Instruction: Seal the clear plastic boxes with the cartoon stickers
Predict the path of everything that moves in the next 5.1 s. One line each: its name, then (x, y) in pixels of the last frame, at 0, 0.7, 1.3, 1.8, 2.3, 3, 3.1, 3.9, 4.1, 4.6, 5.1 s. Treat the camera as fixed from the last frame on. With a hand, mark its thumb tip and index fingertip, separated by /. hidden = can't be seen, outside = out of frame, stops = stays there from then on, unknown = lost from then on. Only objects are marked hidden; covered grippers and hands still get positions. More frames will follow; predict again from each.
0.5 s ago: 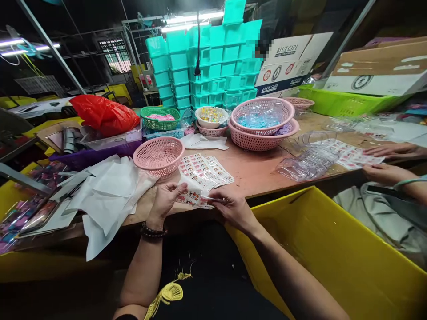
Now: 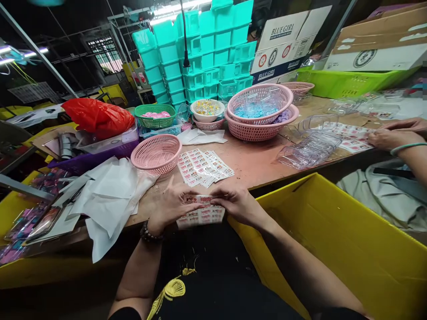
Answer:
cartoon sticker sheet: (200, 212) (215, 234) (199, 228) (174, 217) (183, 225) (175, 218) (175, 212) (192, 189) stops
stack of clear plastic boxes: (308, 149) (308, 149) (309, 150) (293, 151) (250, 160) (207, 171) (208, 167) (211, 166) (211, 166) (211, 167) (214, 170)
left hand: (203, 205)/(198, 194) (205, 211)/(205, 212) (193, 202)/(190, 206) (197, 193)/(203, 194) (210, 184)/(210, 182) (182, 174)/(186, 172) (184, 171)/(187, 169) (198, 164)/(196, 155) (199, 164)/(198, 155) (200, 163)/(197, 154) (203, 163)/(202, 155)
right hand: (211, 199)/(209, 201) (226, 217)/(217, 216) (306, 158)/(336, 146) (291, 161)/(331, 151) (252, 171)/(279, 156) (218, 182)/(222, 158) (222, 175)/(220, 156) (201, 150)/(207, 151) (202, 150)/(207, 151) (203, 151)/(207, 152) (204, 153)/(208, 154)

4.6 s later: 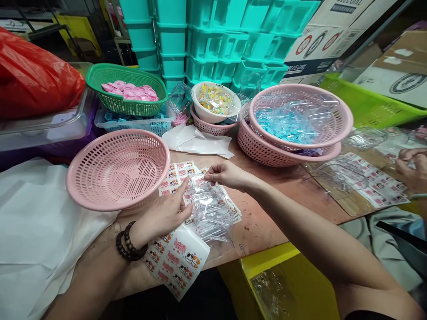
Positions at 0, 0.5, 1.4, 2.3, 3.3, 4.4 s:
cartoon sticker sheet: (177, 258) (177, 257) (177, 260) outside (205, 318) outside
clear plastic box: hidden hidden hidden (212, 248) (212, 248) (205, 254)
small cartoon sticker: hidden hidden hidden hidden (264, 237) (234, 255)
left hand: (194, 205)/(189, 178) (197, 202)/(196, 180) (187, 206)/(185, 180) outside/(187, 305) (178, 317)/(174, 315) (208, 270)/(214, 253)
right hand: (200, 179)/(206, 182) (200, 180)/(207, 184) (208, 189)/(212, 180) outside (243, 277)/(268, 260) (236, 262)/(235, 248)

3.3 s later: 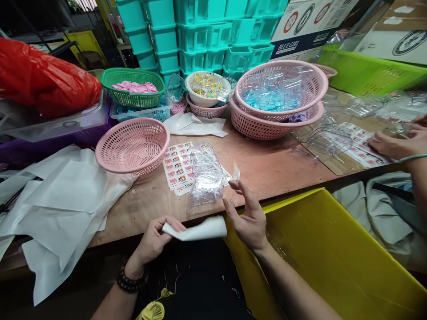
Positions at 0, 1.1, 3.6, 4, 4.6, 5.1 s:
cartoon sticker sheet: (199, 231) (196, 265) (166, 277) (196, 274) (190, 243) (194, 253)
clear plastic box: (206, 193) (199, 196) (220, 205) (267, 257) hidden hidden
small cartoon sticker: (236, 172) (217, 189) hidden hidden hidden hidden
left hand: (180, 227)/(178, 232) (201, 203)/(209, 201) (187, 214)/(206, 219) (179, 200)/(183, 222) (151, 198)/(159, 218) (197, 248)/(193, 243)
right hand: (225, 204)/(236, 182) (217, 191)/(218, 186) (225, 207)/(231, 197) (270, 270)/(274, 264) (201, 259)/(199, 240) (209, 240)/(212, 249)

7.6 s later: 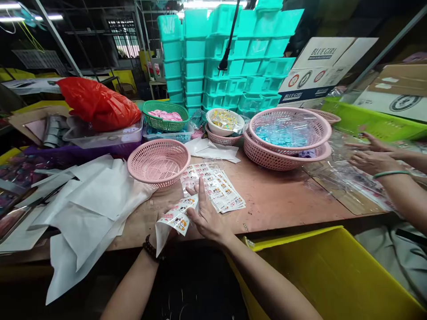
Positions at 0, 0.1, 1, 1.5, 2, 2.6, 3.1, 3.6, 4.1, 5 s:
cartoon sticker sheet: (175, 220) (178, 222) (171, 239) (172, 239) (176, 239) (175, 239) (178, 232) (188, 255) (200, 250) (210, 247)
small cartoon sticker: hidden hidden hidden hidden hidden hidden hidden hidden (206, 237) (196, 208)
right hand: (184, 209)/(198, 176) (184, 204)/(194, 176) (181, 182)/(186, 187) (182, 184)/(187, 187) (185, 184)/(187, 188) (194, 179)/(203, 175) (188, 217)/(196, 225) (193, 231)/(191, 234) (219, 236)/(213, 234) (201, 204)/(204, 206)

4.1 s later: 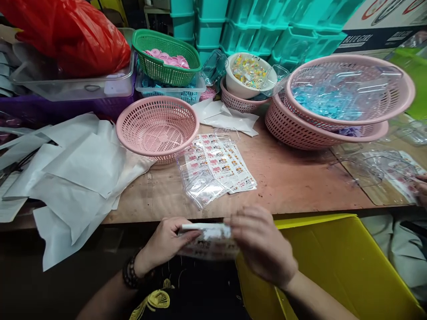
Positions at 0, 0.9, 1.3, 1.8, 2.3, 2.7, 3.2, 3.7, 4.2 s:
cartoon sticker sheet: (207, 240) (215, 230) (213, 235) (203, 225) (203, 221) (204, 223) (203, 222) (210, 228) (210, 225)
small cartoon sticker: (217, 232) (204, 192) (207, 187) (194, 201) (195, 206) (192, 203) (195, 208) (205, 174) (200, 176)
left hand: (199, 232)/(200, 232) (201, 232)/(212, 229) (196, 234)/(207, 234) (194, 225)/(201, 226) (191, 221)/(207, 214) (192, 222)/(205, 220) (193, 221)/(207, 216) (198, 223)/(199, 225) (198, 223)/(201, 222)
right hand: (233, 231)/(227, 231) (212, 189)/(215, 189) (212, 202)/(220, 181) (206, 203)/(201, 203) (207, 205)/(202, 210) (206, 204)/(197, 206) (207, 208)/(203, 213) (204, 164)/(217, 166) (196, 168)/(208, 168)

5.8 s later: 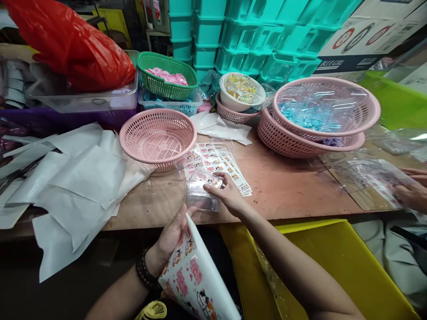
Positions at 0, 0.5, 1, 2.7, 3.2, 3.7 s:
cartoon sticker sheet: (197, 276) (187, 274) (177, 272) (175, 268) (190, 268) hidden
stack of clear plastic boxes: (205, 182) (211, 185) (215, 177) (204, 172) (197, 170) (197, 170)
clear plastic box: (202, 199) (202, 204) (192, 198) (189, 207) (194, 196) (192, 200)
right hand: (203, 186)/(211, 176) (208, 183)/(212, 174) (215, 176)/(224, 170) (198, 178)/(210, 185) (187, 180)/(196, 188) (184, 318)/(187, 217)

